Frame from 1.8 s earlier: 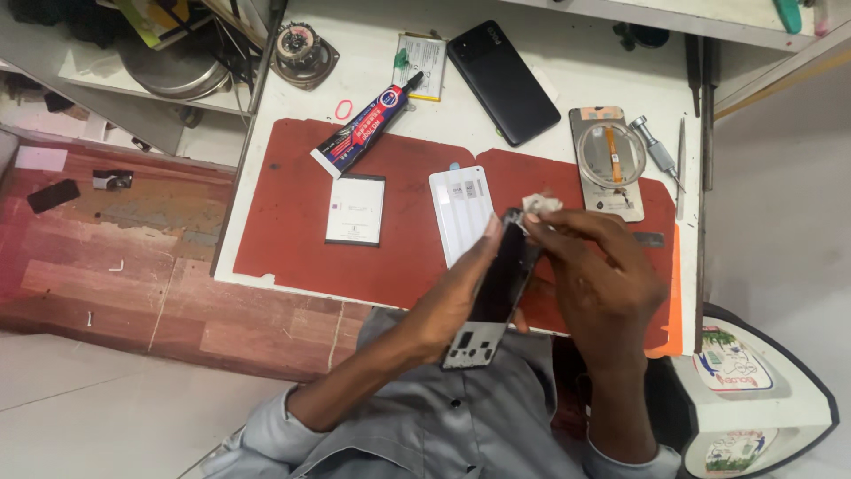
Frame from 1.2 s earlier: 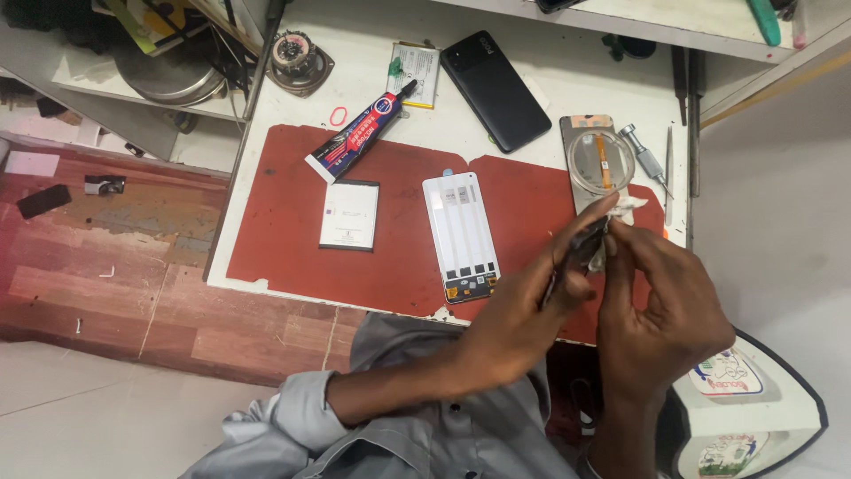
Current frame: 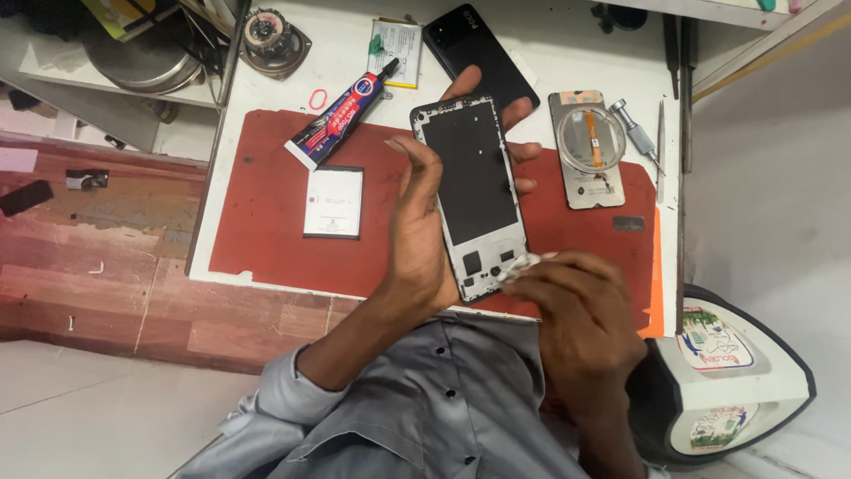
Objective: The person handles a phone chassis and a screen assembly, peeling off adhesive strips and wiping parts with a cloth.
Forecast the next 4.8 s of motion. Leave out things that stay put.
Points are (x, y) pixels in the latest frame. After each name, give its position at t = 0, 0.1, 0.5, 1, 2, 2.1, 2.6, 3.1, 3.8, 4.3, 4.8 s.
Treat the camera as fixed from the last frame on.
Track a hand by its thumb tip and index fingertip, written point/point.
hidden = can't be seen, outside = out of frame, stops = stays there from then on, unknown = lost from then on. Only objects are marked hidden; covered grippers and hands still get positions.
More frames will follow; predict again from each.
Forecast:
black and silver phone chassis: (473, 197) (475, 196) (484, 207) (497, 271) (357, 237) (365, 239) (366, 237) (402, 210) (427, 210) (422, 203) (422, 203)
white-backed screen assembly: (444, 202) (444, 202) (444, 202) (444, 202) (444, 202) (444, 202) (438, 215) (506, 215) (471, 283) (531, 226) (539, 228)
crumpled white cloth: (521, 266) (487, 283) (471, 284) (502, 240) (563, 125) (563, 125) (563, 125) (563, 125) (563, 125) hidden hidden
left hand: (404, 136)/(469, 82) (401, 137)/(465, 83) (410, 153)/(486, 103) (460, 219)/(512, 182) (329, 172)/(352, 152) (348, 178)/(360, 152) (356, 180)/(356, 151) (411, 173)/(346, 131) (436, 185)/(408, 140) (453, 276)/(449, 258) (468, 276)/(461, 258)
right hand: (531, 287)/(514, 278) (500, 297)/(487, 288) (476, 296)/(477, 285) (507, 222)/(518, 215) (445, 196)/(466, 139) (449, 176)/(452, 141) (441, 143)/(446, 139) (550, 188)/(570, 134) (562, 236)/(471, 212) (632, 224)/(562, 150) (630, 231)/(561, 159)

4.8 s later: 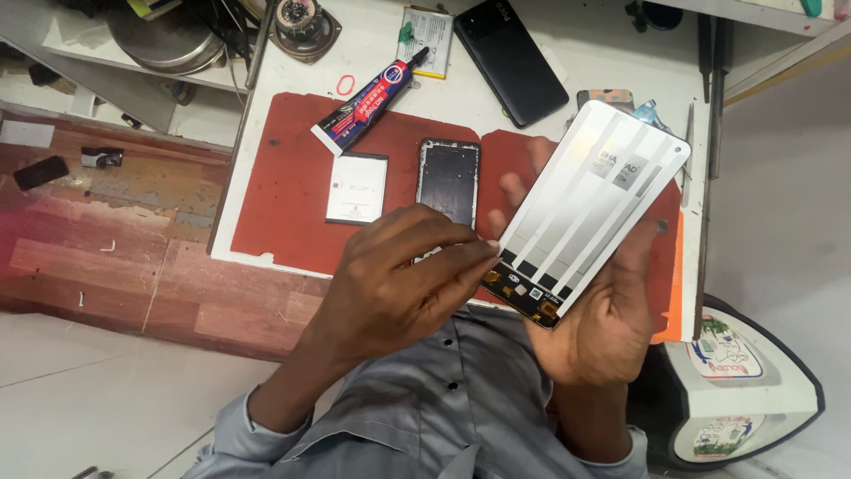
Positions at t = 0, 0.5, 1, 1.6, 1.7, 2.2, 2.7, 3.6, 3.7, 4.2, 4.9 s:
white-backed screen assembly: (585, 214) (576, 216) (581, 214) (579, 216) (579, 215) (575, 217) (578, 212) (569, 213) (569, 214) (558, 223) (546, 242)
white adhesive edge liner strip: hidden hidden hidden hidden hidden hidden hidden hidden (526, 188) (511, 199) (496, 186)
left hand: (490, 267)/(485, 249) (486, 272)/(481, 253) (489, 271)/(482, 254) (485, 272)/(494, 248) (483, 272)/(495, 250) (470, 273)/(492, 246) (484, 272)/(502, 244) (494, 267)/(493, 247) (494, 261)/(492, 244) (490, 249)/(487, 219) (485, 151)/(472, 135)
right hand: (659, 229)/(589, 154) (648, 227)/(576, 159) (653, 226)/(574, 163) (652, 220)/(579, 156) (652, 220)/(579, 158) (647, 216)/(572, 155) (649, 209)/(579, 148) (642, 204)/(575, 147) (641, 206)/(575, 149) (625, 215)/(566, 161) (622, 227)/(524, 193)

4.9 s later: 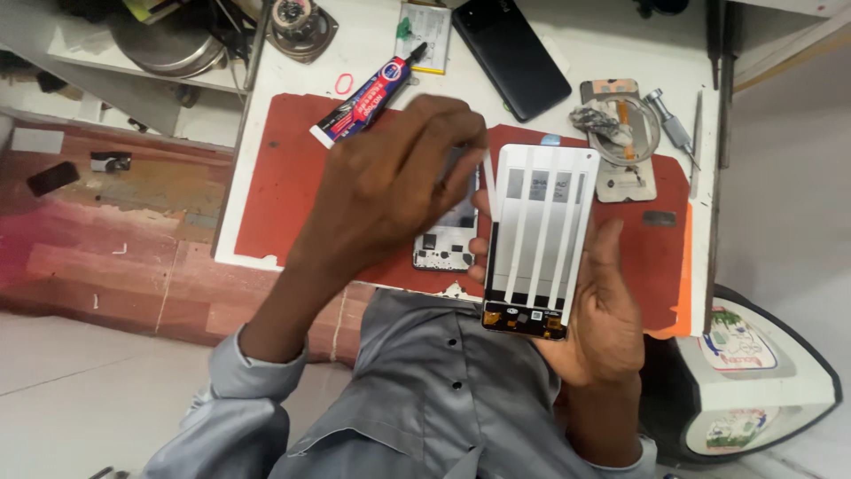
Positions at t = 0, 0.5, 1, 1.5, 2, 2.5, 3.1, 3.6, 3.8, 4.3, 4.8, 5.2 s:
white-backed screen assembly: (539, 241) (548, 247) (549, 236) (576, 241) (564, 238) (576, 242) (587, 243) (579, 208) (586, 226) (595, 239) (595, 247) (597, 253)
white adhesive edge liner strip: (489, 184) (524, 117) (621, 143) (696, 163) (603, 90) (575, 152) (593, 142) hidden hidden hidden hidden hidden
white adhesive liner strip: hidden hidden hidden hidden hidden hidden hidden hidden hidden (571, 226) (565, 234) (563, 246)
left hand: (478, 147)/(463, 131) (513, 44)/(499, 35) (800, 88)/outside (680, 151)/(717, 144) (627, 112)/(629, 89) (581, 131)/(583, 113) (592, 131)/(598, 112) (812, 332)/(842, 338) (820, 270)/outside (589, 175)/(587, 142) (590, 194)/(598, 161) (593, 219)/(612, 192)
right hand: (621, 224)/(521, 190) (629, 228)/(533, 196) (621, 216)/(547, 195) (657, 226)/(585, 196) (652, 227)/(567, 184) (671, 231)/(570, 188) (683, 229)/(584, 184) (654, 242)/(599, 216) (661, 236)/(598, 212) (678, 246)/(576, 200) (661, 278)/(616, 200) (658, 298)/(626, 214)

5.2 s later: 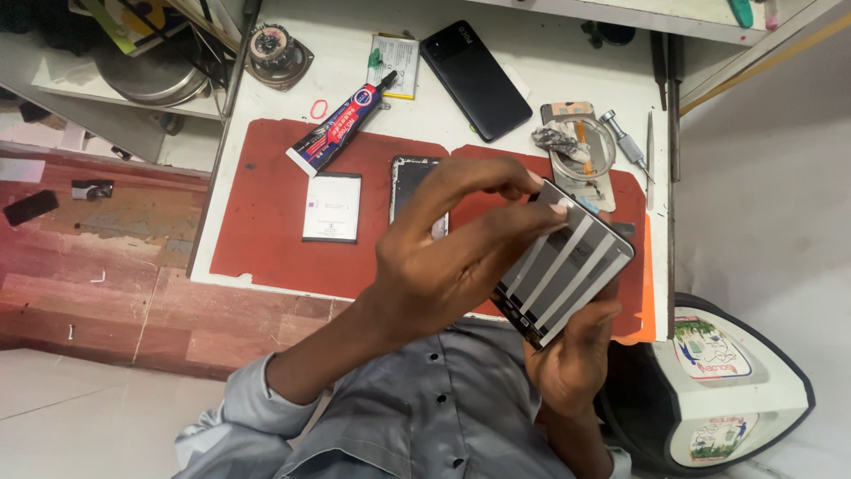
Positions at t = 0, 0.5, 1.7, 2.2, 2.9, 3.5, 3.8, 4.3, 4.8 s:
white-backed screen assembly: (561, 263) (561, 267) (542, 279) (543, 276) (544, 280) (544, 281) (538, 282) (581, 230) (537, 210)
white adhesive liner strip: (529, 258) (528, 267) (512, 271) (513, 268) (514, 270) (514, 270) (509, 270) (542, 261) hidden
left hand: (545, 230)/(555, 204) (538, 224)/(554, 192) (534, 219)/(528, 189) (528, 223)/(529, 203) (534, 211)/(553, 189) (525, 190)/(548, 178) (530, 183)/(547, 175) (528, 327)/(545, 313) (689, 407)/(764, 381)
right hand: (617, 302)/(587, 226) (630, 296)/(574, 218) (608, 298)/(548, 225) (610, 302)/(561, 227) (609, 306)/(540, 240) (613, 308)/(538, 232) (607, 298)/(548, 229) (651, 238)/(579, 178) (600, 201)/(542, 163)

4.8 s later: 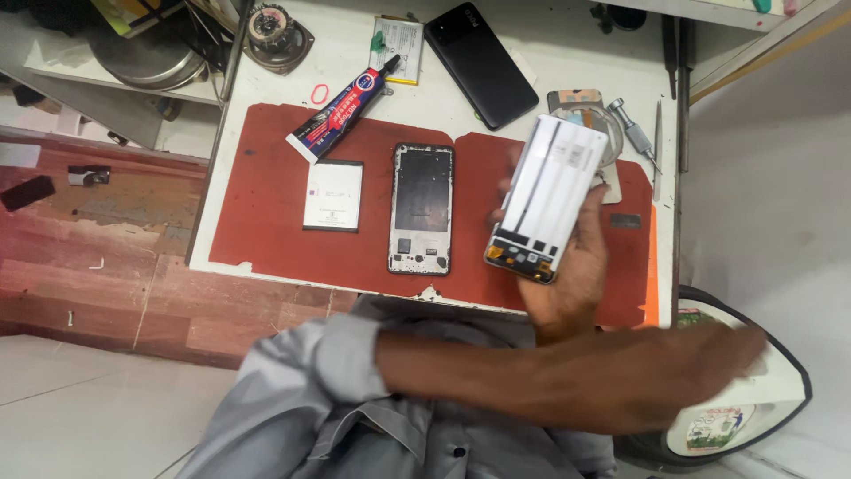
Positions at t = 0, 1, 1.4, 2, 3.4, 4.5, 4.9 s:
white-backed screen assembly: (547, 198) (538, 235) (548, 222) (527, 242) (532, 264) (528, 268) (525, 268)
white adhesive liner strip: hidden hidden (547, 217) (523, 239) (528, 260) (524, 265) (521, 265)
left hand: (697, 398)/(775, 374) (538, 181)/(547, 153) (478, 151)/(484, 128) (514, 191)/(525, 164) (516, 189)/(535, 194) (521, 223)/(526, 198) (521, 210)/(526, 191)
right hand: (611, 190)/(552, 150) (601, 236)/(539, 198) (619, 215)/(553, 166) (596, 244)/(539, 202) (605, 276)/(529, 239) (607, 276)/(517, 237) (603, 275)/(514, 237)

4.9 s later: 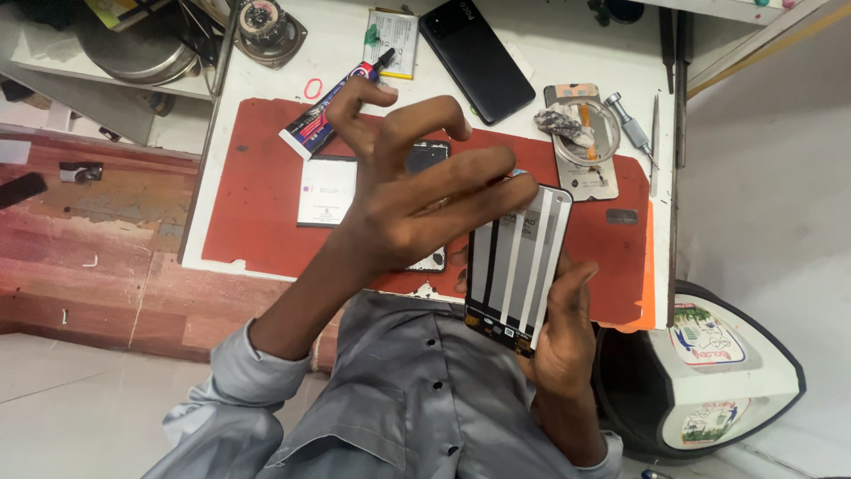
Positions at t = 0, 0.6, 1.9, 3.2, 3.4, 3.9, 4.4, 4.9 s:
white-backed screen assembly: (517, 266) (522, 263) (550, 193) (510, 237) (512, 239) (515, 243) (508, 250) (501, 247)
white adhesive liner strip: (513, 263) (517, 258) (701, 391) hidden hidden hidden hidden hidden
left hand: (513, 208)/(519, 189) (513, 204)/(524, 182) (654, 376)/(680, 345) (527, 186)/(522, 167) (529, 191)/(526, 171) (532, 202)/(531, 181) (519, 214)/(521, 183) (517, 215)/(509, 194)
right hand: (595, 273)/(507, 235) (597, 267)/(518, 234) (619, 181)/(552, 141) (575, 237)/(511, 201) (572, 249)/(517, 204) (580, 259)/(517, 220) (545, 273)/(517, 229) (557, 273)/(506, 232)

